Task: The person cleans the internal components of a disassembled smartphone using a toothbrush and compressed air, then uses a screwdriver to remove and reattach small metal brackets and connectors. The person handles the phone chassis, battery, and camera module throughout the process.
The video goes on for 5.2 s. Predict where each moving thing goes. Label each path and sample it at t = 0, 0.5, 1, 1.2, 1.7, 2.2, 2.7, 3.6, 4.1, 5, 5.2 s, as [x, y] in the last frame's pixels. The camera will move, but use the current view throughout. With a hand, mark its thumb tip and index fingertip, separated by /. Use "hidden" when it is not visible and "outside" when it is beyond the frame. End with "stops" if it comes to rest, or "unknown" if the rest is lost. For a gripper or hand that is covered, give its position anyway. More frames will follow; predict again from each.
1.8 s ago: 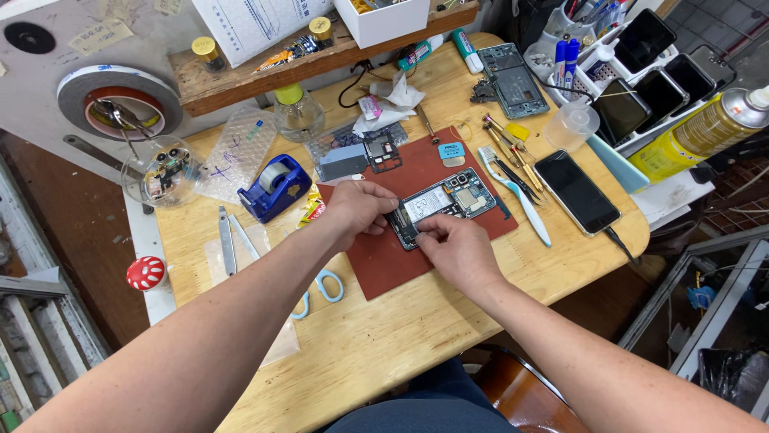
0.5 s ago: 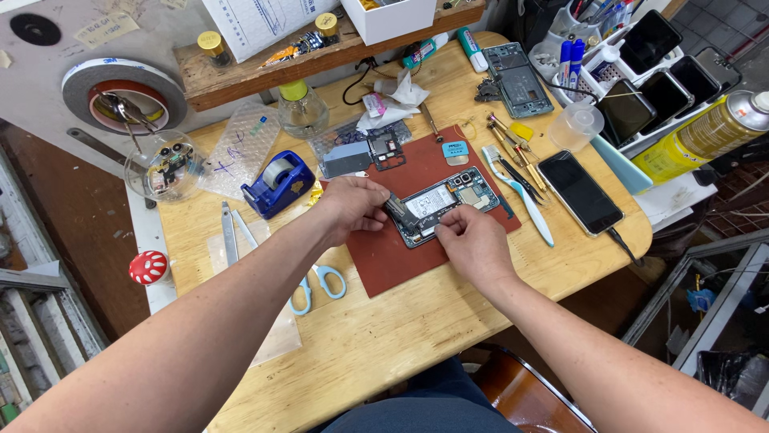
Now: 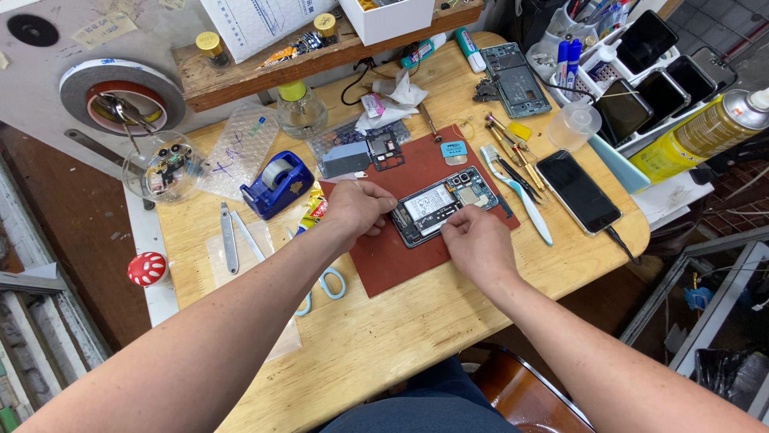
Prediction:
opened smartphone with exposed battery: [443, 206] [443, 206] [444, 206] [444, 205] [445, 206] [443, 204] [445, 203] [450, 207] [473, 174] [462, 142] [448, 181]
small black phone speaker module: [400, 214] [405, 225] [406, 226] [404, 226] [404, 223] [404, 221] [406, 217] hidden hidden [429, 190] [414, 217]
left hand: [393, 202]/[394, 206] [398, 204]/[393, 208] [400, 211]/[393, 207] [395, 209]/[394, 207] [392, 202]/[391, 202] [398, 207]/[387, 206] [397, 202]/[392, 203] [413, 227]/[393, 204] [437, 206]/[435, 195] [410, 176]/[421, 169] [418, 215]/[416, 201]
right hand: [443, 227]/[449, 225] [417, 248]/[422, 237] [416, 243]/[419, 228] [417, 243]/[416, 230] [417, 246]/[411, 231] [416, 246]/[409, 231] [420, 245]/[412, 229] [438, 244]/[437, 252] [457, 219]/[449, 218] [453, 198]/[449, 192] [437, 230]/[430, 226]

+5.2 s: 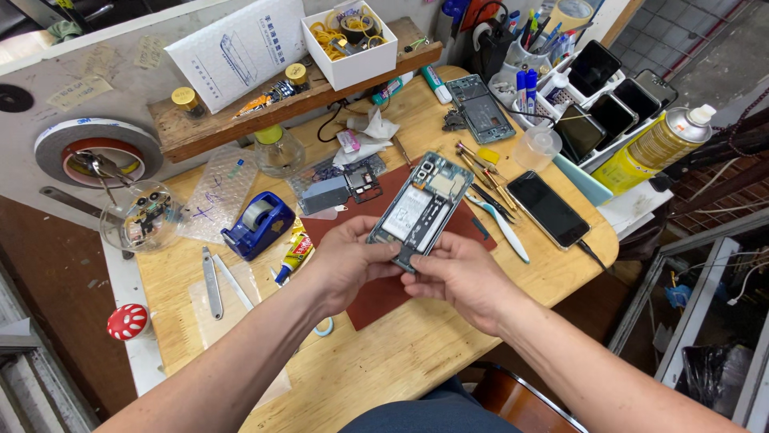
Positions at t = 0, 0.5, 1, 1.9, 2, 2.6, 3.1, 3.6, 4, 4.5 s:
opened smartphone with exposed battery: [422, 209] [416, 246] [416, 233] [409, 221] [408, 221] [409, 221] [410, 218] [413, 223] stops
small black phone speaker module: [390, 247] [379, 269] [375, 248] hidden hidden hidden hidden hidden [375, 249] [375, 249]
gold precision screwdriver with red cap: [402, 154] [402, 154] [402, 154] [406, 152] [403, 146] [411, 135] [416, 136] [477, 126] [542, 116] [487, 121]
magnet clump of screws and metal bits: [454, 121] [454, 121] [454, 121] [454, 121] [454, 121] [454, 121] [454, 121] [456, 116] [443, 122] [437, 118]
left hand: [397, 242]/[394, 229] [385, 279]/[389, 248] [383, 264]/[372, 222] [391, 266]/[362, 215] [390, 265]/[361, 214] [392, 267]/[360, 216] [393, 259]/[362, 213] [459, 134]/[452, 109] [445, 120]/[440, 125] [422, 118]/[436, 119]
right hand: [415, 256]/[408, 252] [421, 259]/[416, 264] [430, 239]/[422, 250] [419, 168]/[423, 158] [406, 166]/[413, 149] [402, 164]/[410, 144] [421, 145]/[425, 142] [526, 125]/[517, 120] [541, 105]/[523, 123] [460, 118]/[460, 119]

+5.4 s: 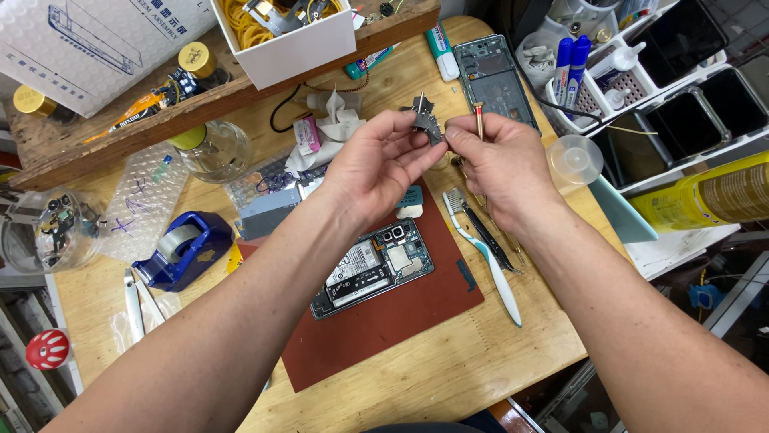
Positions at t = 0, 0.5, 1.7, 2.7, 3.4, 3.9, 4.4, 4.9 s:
gold precision screwdriver with red cap: [482, 144] [486, 145] [493, 131] [495, 129] [491, 127] [482, 153] [481, 155] [484, 146]
magnet clump of screws and metal bits: [425, 120] [431, 106] [434, 119] [438, 113] [445, 123] [449, 125] [451, 124] [443, 110]
left hand: [410, 117]/[414, 121] [419, 116]/[417, 106] [415, 126]/[435, 104] [424, 123]/[430, 102] [437, 124]/[441, 114] [423, 110]/[436, 106] [436, 110]/[445, 102] [441, 125]/[438, 96]
right hand: [451, 129]/[449, 131] [453, 134]/[453, 128] [460, 119]/[458, 111] [470, 106]/[464, 113] [466, 109]/[469, 124] [478, 109]/[464, 125] [482, 102]/[469, 124] [460, 113]/[461, 116]

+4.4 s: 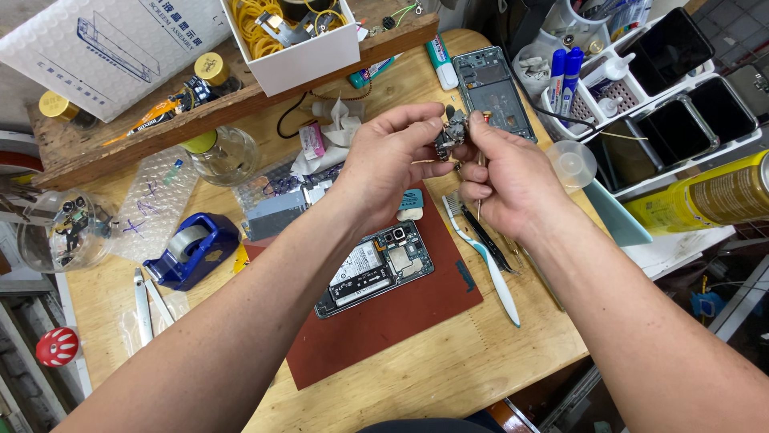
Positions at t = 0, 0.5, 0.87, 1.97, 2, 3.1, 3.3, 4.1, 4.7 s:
gold precision screwdriver with red cap: [479, 162] [483, 153] [481, 153] [466, 141] [465, 140] [465, 122] [471, 118] stops
magnet clump of screws and metal bits: [451, 132] [442, 120] [440, 120] [425, 153] [425, 153] [428, 143] [433, 141] [422, 138] [429, 135]
left hand: [436, 120]/[444, 112] [441, 134]/[438, 107] [438, 135]/[435, 110] [441, 165]/[430, 139] [438, 164]/[429, 139] [421, 143]/[431, 134] [424, 141]/[435, 128] [410, 117]/[436, 118] [416, 118]/[438, 117]
right hand: [480, 112]/[468, 133] [458, 122]/[460, 125] [457, 126]/[461, 123] [445, 134]/[444, 153] [444, 133]/[443, 153] [453, 121]/[451, 145] [460, 111]/[458, 139] [448, 119]/[447, 137] [452, 118]/[448, 133]

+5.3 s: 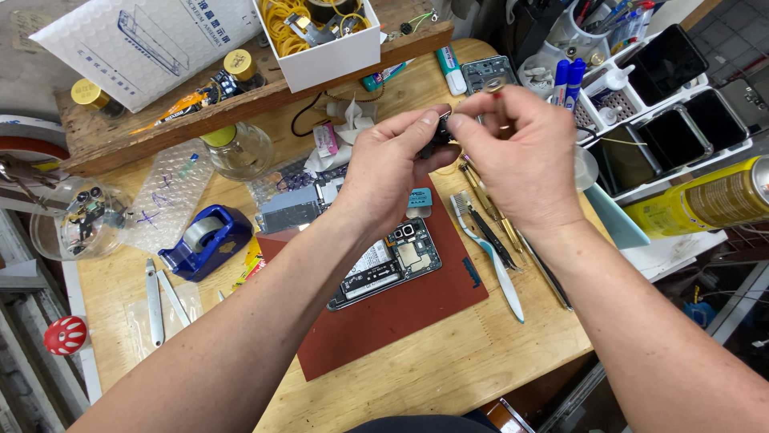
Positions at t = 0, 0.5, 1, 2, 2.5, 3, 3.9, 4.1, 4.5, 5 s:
gold precision screwdriver with red cap: [499, 114] [491, 118] [489, 120] [491, 122] [471, 162] [388, 197] [452, 212] [423, 232] [448, 255] [466, 247]
magnet clump of screws and metal bits: [437, 132] [441, 130] [442, 129] [433, 135] [424, 126] stops
left hand: [430, 117]/[449, 111] [432, 114]/[448, 112] [434, 119]/[444, 115] [427, 124]/[433, 121] [423, 133]/[428, 120] [341, 206]/[345, 197] [337, 206]/[337, 203] [325, 211]/[322, 203] [380, 185]/[383, 177] [338, 168]/[340, 152]
right hand: [458, 119]/[464, 118] [451, 129]/[457, 122] [450, 131]/[459, 127] [466, 127]/[465, 137] [463, 176]/[463, 178] [384, 205]/[378, 200] [461, 201]/[460, 191] [425, 223]/[424, 215] [448, 249]/[446, 242] [466, 239]/[476, 219]

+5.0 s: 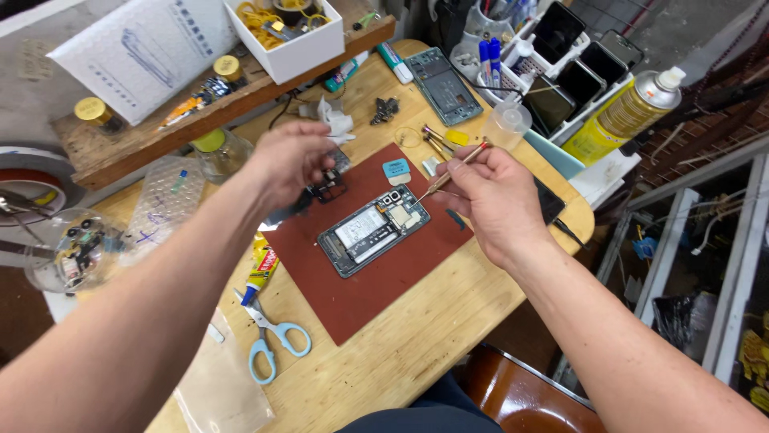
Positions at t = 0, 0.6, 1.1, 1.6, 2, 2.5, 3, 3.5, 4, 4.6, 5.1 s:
gold precision screwdriver with red cap: [454, 170] [403, 138] [408, 143] [412, 138] [415, 148] [456, 134] [495, 134] [482, 122] [445, 125] [379, 148] [361, 163]
left hand: [330, 142]/[328, 130] [337, 181]/[345, 174] [341, 186]/[349, 179] [348, 193]/[352, 184] [364, 190]/[366, 176] [365, 178]/[369, 175] [369, 95]/[375, 93] [357, 97]/[360, 81] [349, 168]/[345, 152] [314, 191]/[322, 177] [299, 204]/[306, 189]
right hand: [454, 160]/[457, 147] [409, 127]/[435, 75] [410, 133]/[435, 85] [412, 129]/[441, 88] [411, 134]/[439, 102] [453, 125]/[475, 97] [497, 124]/[512, 104] [483, 112]/[507, 83] [444, 113]/[462, 78] [381, 138]/[404, 85] [359, 152]/[382, 101]

